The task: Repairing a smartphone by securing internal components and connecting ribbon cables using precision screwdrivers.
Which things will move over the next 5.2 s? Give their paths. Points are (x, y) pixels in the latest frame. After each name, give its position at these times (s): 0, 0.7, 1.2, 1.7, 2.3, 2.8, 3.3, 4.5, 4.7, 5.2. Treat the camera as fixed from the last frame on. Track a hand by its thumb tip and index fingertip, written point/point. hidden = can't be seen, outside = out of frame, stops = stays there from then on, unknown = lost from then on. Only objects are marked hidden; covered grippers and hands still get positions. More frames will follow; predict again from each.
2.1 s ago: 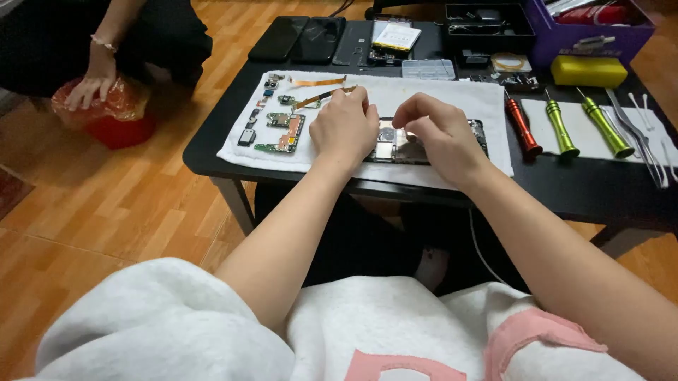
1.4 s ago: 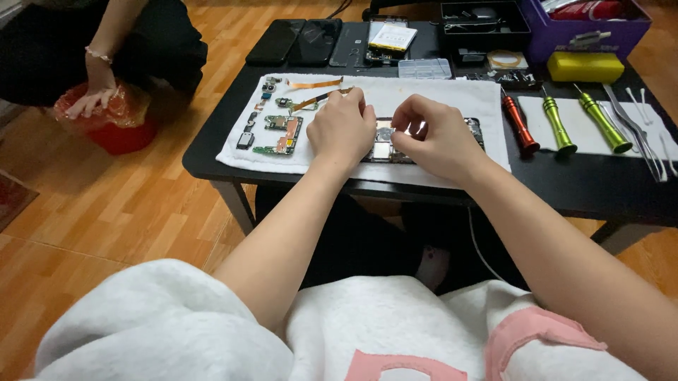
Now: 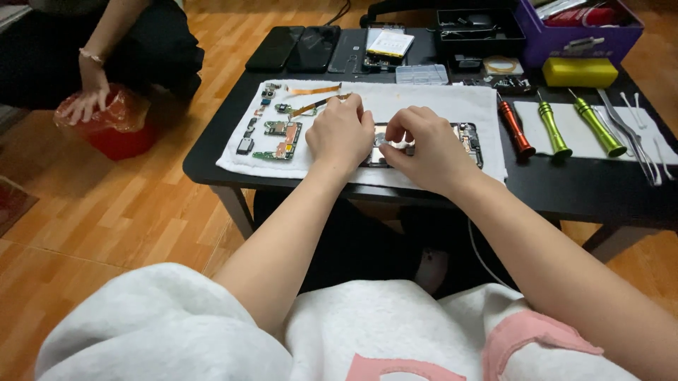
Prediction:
black phone midframe: (403, 145) (405, 146) (401, 147) (409, 145) (410, 141) (410, 119) (404, 84) (417, 157) stops
silver-backed phone display panel: hidden hidden hidden hidden hidden (408, 156) (409, 134) (421, 106) (415, 107) (415, 107)
left hand: (363, 112)/(359, 119) (364, 113)/(358, 119) (364, 113)/(359, 119) (367, 114)/(360, 121) (361, 102)/(354, 119) (359, 95)/(356, 110) (338, 81)/(340, 92) (377, 121)/(367, 124) (375, 129)/(364, 124) (358, 115)/(351, 115)
right hand: (384, 149)/(391, 141) (425, 148)/(402, 148) (411, 156)/(392, 149) (429, 142)/(418, 106) (451, 172)/(448, 106) (452, 142)/(455, 75) (470, 108)/(457, 92) (475, 70)/(466, 67) (452, 81)/(441, 80) (465, 140)/(466, 137)

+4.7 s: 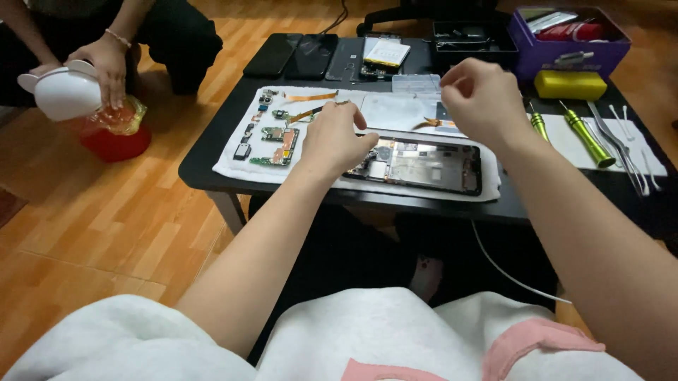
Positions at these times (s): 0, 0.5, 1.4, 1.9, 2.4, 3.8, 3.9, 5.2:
black phone midframe: (413, 164) (414, 163) (403, 162) (395, 162) (395, 164) (401, 169) stops
phone motherboard with copper shielding: (279, 146) (279, 146) (279, 146) (287, 145) (296, 147) (355, 155) (354, 156) hidden
left hand: (374, 135)/(363, 130) (357, 121)/(350, 120) (305, 100)/(318, 101) (298, 166)/(278, 138) (306, 156)/(284, 128) (346, 130)/(351, 123) (347, 131)/(350, 124) (363, 121)/(355, 128)
right hand: (450, 90)/(439, 89) (462, 147)/(462, 144) (441, 136)/(436, 140) (414, 137)/(406, 131) (396, 141)/(385, 136) (361, 180)/(373, 153) (362, 179)/(373, 155) (363, 173)/(375, 160)

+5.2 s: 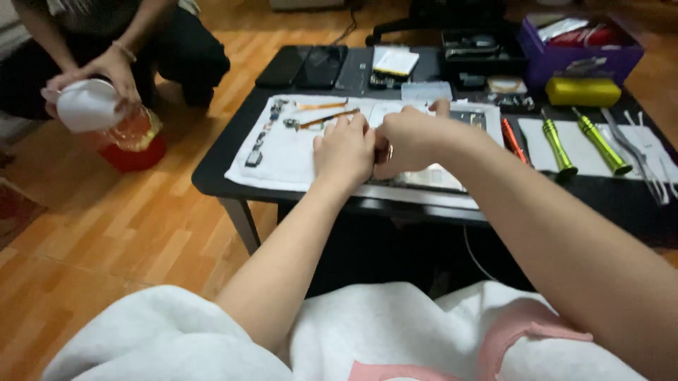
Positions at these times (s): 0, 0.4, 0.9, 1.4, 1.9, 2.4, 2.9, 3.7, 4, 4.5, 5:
green precision screwdriver: (557, 145) (557, 145) (557, 145) (557, 149) (520, 100) (424, 142) (416, 147) (413, 155) (415, 152) (414, 155) (420, 149)
left hand: (372, 129)/(364, 135) (373, 130)/(363, 135) (376, 131)/(367, 137) (376, 130)/(368, 137) (361, 121)/(367, 138) (362, 127)/(368, 136) (380, 145)/(376, 131) (381, 174)/(380, 149) (379, 176)/(375, 145) (377, 176)/(374, 151) (378, 119)/(383, 121)
right hand: (372, 180)/(384, 167) (372, 178)/(382, 160) (396, 120)/(394, 117) (542, 141)/(559, 123) (537, 69)/(521, 68) (396, 125)/(398, 125) (390, 132)/(389, 137) (391, 140)/(396, 137) (394, 140)/(398, 136) (391, 147)/(391, 141) (397, 134)/(398, 130)

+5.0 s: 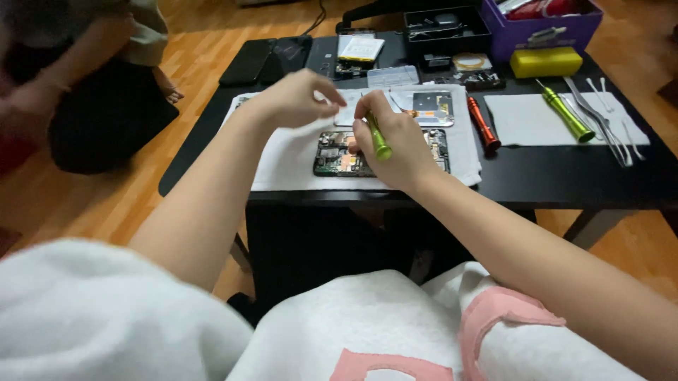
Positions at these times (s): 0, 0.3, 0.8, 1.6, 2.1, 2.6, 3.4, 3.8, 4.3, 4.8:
clear plastic screw box: (393, 77) (393, 77) (396, 75) (345, 67) (285, 107) (284, 116) (284, 128) (282, 151) (291, 151) (296, 156)
left hand: (339, 108)/(345, 110) (375, 90)/(375, 77) (365, 82)/(377, 70) (318, 75)/(324, 68) (270, 132)/(270, 121) (274, 140)/(269, 129) (275, 145)/(266, 139) (259, 146)/(256, 141) (299, 142)/(290, 143) (299, 142)/(287, 153)

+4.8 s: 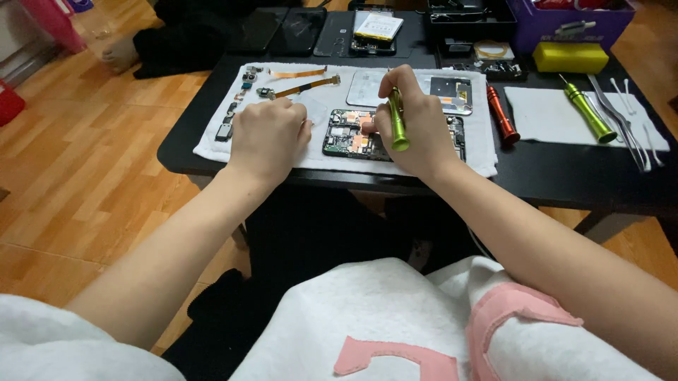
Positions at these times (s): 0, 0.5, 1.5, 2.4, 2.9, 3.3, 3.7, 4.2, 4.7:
clear plastic screw box: (304, 132) (296, 123) (297, 130) (289, 131) (285, 128) (287, 129) (288, 129) (293, 127) (293, 127)
left hand: (307, 119)/(293, 129) (292, 104)/(288, 95) (298, 109)/(307, 108) (290, 123)/(302, 121) (294, 123)/(303, 120) (295, 122)/(304, 119) (295, 122)/(303, 118) (298, 112)/(303, 109) (290, 116)/(300, 114)

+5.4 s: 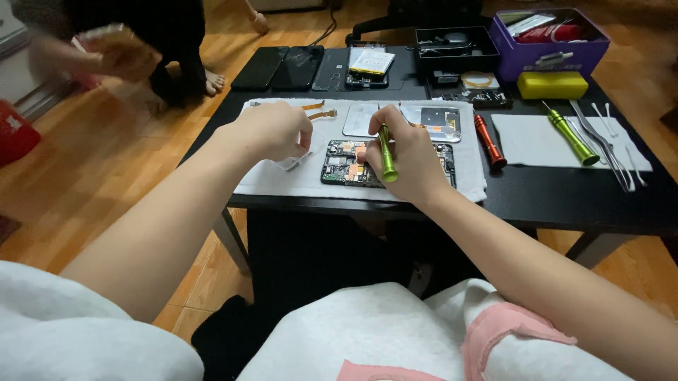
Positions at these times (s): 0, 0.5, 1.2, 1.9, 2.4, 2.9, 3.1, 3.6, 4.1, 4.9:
green precision screwdriver: (386, 153) (386, 153) (386, 154) (388, 150) (389, 146) (390, 144) (387, 141) (392, 138) (397, 121) (397, 120)
clear plastic screw box: (290, 160) (292, 161) (297, 158) (285, 158) (275, 158) stops
left hand: (299, 153)/(306, 146) (298, 150)/(304, 145) (291, 160)/(297, 143) (294, 169)/(303, 169) (327, 117)/(333, 117) (343, 133)/(346, 128) (347, 138)/(350, 129) (361, 146)/(366, 135) (352, 143)/(360, 125) (348, 140)/(361, 131)
right hand: (372, 147)/(369, 132) (374, 149)/(367, 133) (374, 148)/(369, 135) (371, 143)/(365, 132) (371, 138)/(364, 128) (368, 134)/(365, 126) (370, 131)/(372, 118) (376, 126)/(374, 116) (376, 122)/(371, 120) (374, 122)/(369, 121)

